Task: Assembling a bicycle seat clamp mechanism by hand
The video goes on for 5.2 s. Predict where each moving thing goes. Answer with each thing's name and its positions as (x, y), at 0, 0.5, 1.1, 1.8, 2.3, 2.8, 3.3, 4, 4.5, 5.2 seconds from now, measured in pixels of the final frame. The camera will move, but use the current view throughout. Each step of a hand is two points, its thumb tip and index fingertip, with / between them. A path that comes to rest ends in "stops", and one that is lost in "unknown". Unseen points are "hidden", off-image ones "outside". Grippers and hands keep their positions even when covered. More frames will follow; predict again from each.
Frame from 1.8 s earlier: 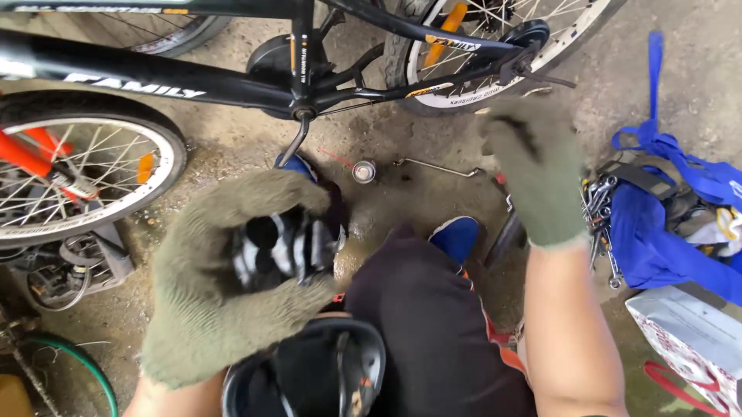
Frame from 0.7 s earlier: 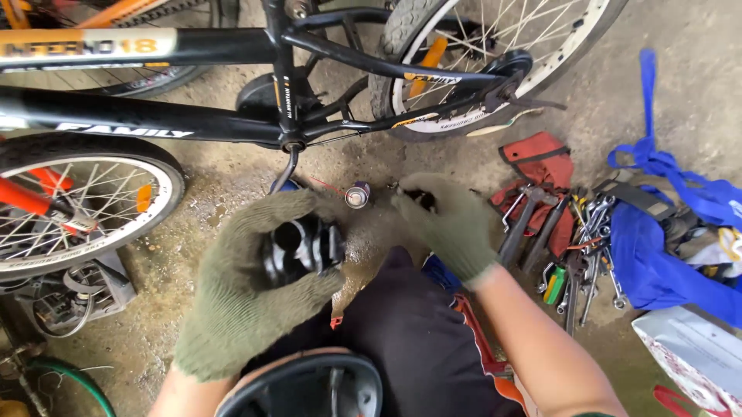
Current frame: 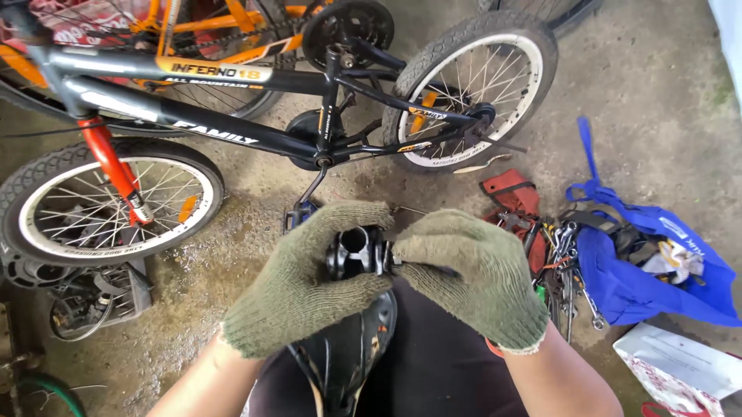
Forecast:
black metal seat clamp: (358, 253) (367, 250) (377, 253) (380, 261) (385, 261) (391, 273) (399, 268) (520, 135) (412, 231) (398, 252)
small metal nut: (393, 257) (404, 252) (408, 250) (411, 260) (412, 267) (418, 280) (427, 277) (437, 252) (444, 234) (430, 257)
left hand: (379, 293)/(380, 215) (388, 281)/(391, 220) (395, 283)/(405, 230) (392, 294)/(398, 231) (380, 288)/(389, 227) (383, 299)/(396, 238) (393, 287)/(403, 231) (504, 123)/(522, 93) (407, 248)/(421, 181) (393, 276)/(405, 212)
right hand: (401, 275)/(400, 253) (415, 270)/(409, 243) (416, 266)/(411, 239) (419, 269)/(406, 248) (417, 280)/(407, 253) (419, 292)/(414, 268) (428, 284)/(420, 255) (546, 136)/(536, 118) (446, 252)/(452, 224) (436, 279)/(435, 249)

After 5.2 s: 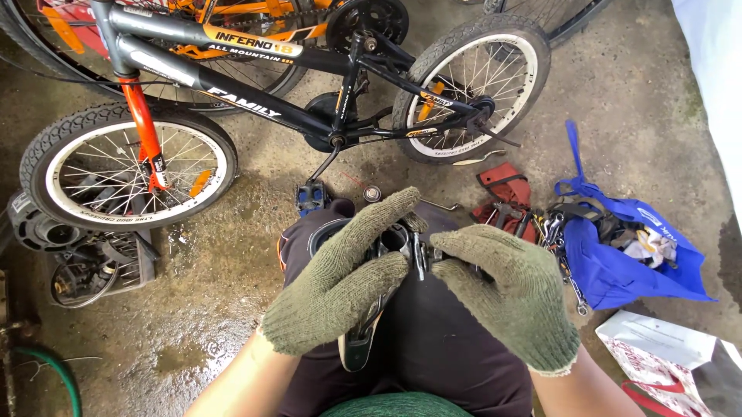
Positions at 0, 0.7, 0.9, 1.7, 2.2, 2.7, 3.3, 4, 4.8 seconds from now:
black metal seat clamp: (405, 247) (416, 263) (412, 257) (408, 256) (403, 255) (394, 254) (381, 241) (377, 246) (377, 255)
left hand: (398, 271)/(412, 206) (407, 293)/(427, 223) (405, 285)/(418, 219) (401, 281)/(410, 220) (395, 282)/(405, 219) (391, 280)/(402, 219) (380, 266)/(383, 198) (376, 271)/(372, 201) (379, 286)/(377, 203)
right hand: (441, 274)/(441, 244) (446, 270)/(440, 256) (436, 281)/(438, 250) (432, 278)/(423, 254) (426, 258)/(430, 268) (417, 248)/(414, 269) (409, 240)/(415, 261) (404, 264)/(403, 237) (407, 255)/(409, 241)

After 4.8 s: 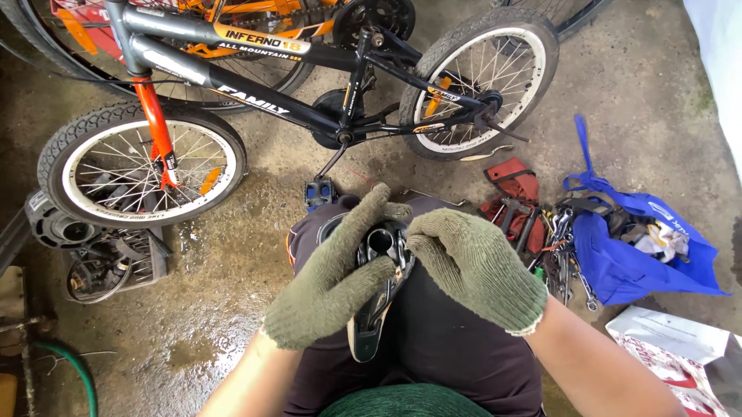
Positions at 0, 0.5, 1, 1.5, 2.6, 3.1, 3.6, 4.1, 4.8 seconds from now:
black metal seat clamp: (384, 246) (374, 239) (374, 247) (371, 249) (375, 250) (374, 241) (377, 247) (404, 227) (443, 235)
black bicycle saddle: (370, 290) (370, 290) (370, 290) (370, 290) (370, 290) (370, 290) (370, 290) (370, 290) (375, 272)
left hand: (386, 276)/(384, 195) (399, 280)/(387, 192) (398, 291)/(388, 197) (395, 293)/(387, 193) (392, 283)/(391, 191) (390, 283)/(380, 183) (396, 277)/(390, 181) (396, 286)/(392, 185) (374, 286)/(358, 240)
right hand: (414, 246)/(416, 232) (410, 260)/(404, 231) (413, 272)/(406, 234) (411, 268)/(401, 245) (404, 254)/(400, 256) (403, 263)/(400, 239) (404, 249)/(383, 232) (384, 261)/(400, 188) (445, 263)/(444, 206)

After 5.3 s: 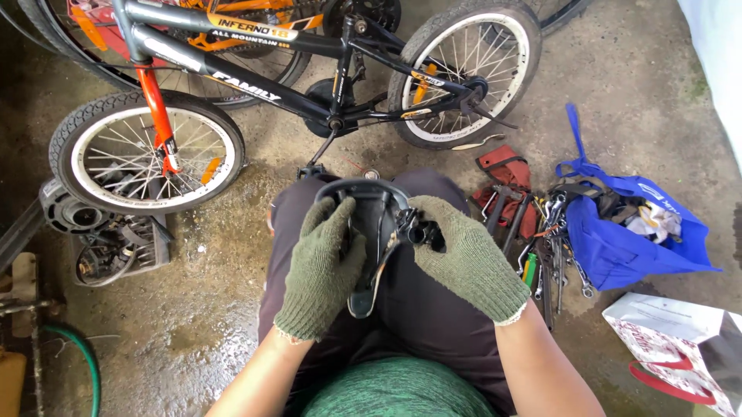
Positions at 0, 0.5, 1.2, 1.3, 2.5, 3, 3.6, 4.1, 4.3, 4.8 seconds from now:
black metal seat clamp: (419, 229) (412, 220) (438, 225) (436, 224) (413, 230) (421, 231) (419, 230) (418, 225) (419, 226) (426, 226)
black bicycle saddle: (366, 236) (387, 239) (428, 234) (426, 234) (401, 254) (408, 256) (405, 256) (408, 251) stops
left hand: (361, 247)/(351, 203) (383, 239)/(378, 190) (406, 239)/(388, 180) (410, 238)/(391, 179) (392, 232)/(385, 196) (400, 225)/(399, 208) (384, 225)/(394, 217) (387, 216)/(393, 205) (403, 214)/(390, 190) (399, 208)/(392, 181)
right hand: (411, 245)/(405, 196) (417, 242)/(410, 186) (438, 239)/(433, 191) (438, 238)/(433, 190) (405, 256)/(408, 207) (412, 252)/(419, 208) (411, 254)/(415, 208) (408, 245)/(409, 202) (410, 247)/(412, 204) (411, 247)/(420, 200)

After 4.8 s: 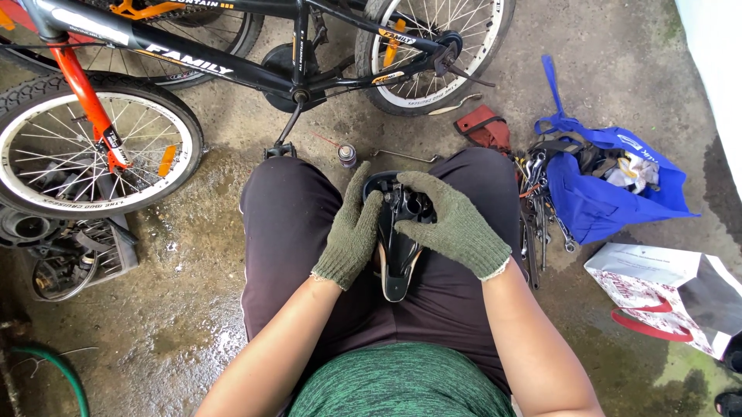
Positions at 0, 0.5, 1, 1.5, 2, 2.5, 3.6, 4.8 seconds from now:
black metal seat clamp: (409, 204) (408, 206) (422, 194) (415, 188) (377, 185) (368, 198) (364, 198) (361, 206)
black bicycle saddle: (397, 232) (397, 237) (384, 244) (381, 260) stops
left hand: (380, 188)/(370, 159) (376, 213)/(369, 170) (368, 216)/(385, 172) (407, 213)/(396, 164) (377, 199)/(378, 161) (360, 185)/(386, 178) (368, 182)/(364, 168) (318, 191)/(341, 178)
right hand: (396, 228)/(401, 176) (398, 213)/(407, 169) (400, 217)/(436, 166) (398, 204)/(419, 168) (395, 209)/(412, 176) (383, 219)/(393, 185) (378, 232)/(384, 203) (376, 236)/(389, 207)

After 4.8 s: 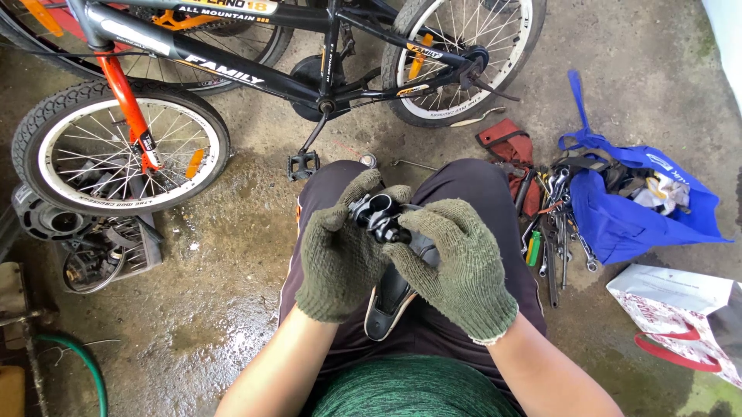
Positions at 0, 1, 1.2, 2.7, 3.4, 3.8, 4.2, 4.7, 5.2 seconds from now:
black metal seat clamp: (379, 218) (389, 209) (387, 207) (409, 218) (389, 214) (384, 214) (392, 210) (387, 244) (384, 223)
left hand: (338, 201)/(361, 190) (409, 234)/(389, 176) (399, 219)/(388, 175) (433, 260)/(407, 182) (424, 239)/(388, 182) (411, 240)/(389, 188) (421, 249)/(387, 178) (412, 268)/(403, 215) (419, 243)/(396, 192)
right hand: (393, 248)/(406, 220) (421, 235)/(420, 208) (414, 238)/(420, 215) (436, 241)/(424, 208) (424, 241)/(415, 218) (417, 238)/(423, 213) (426, 233)/(425, 210) (426, 253)/(415, 223) (418, 246)/(411, 218)

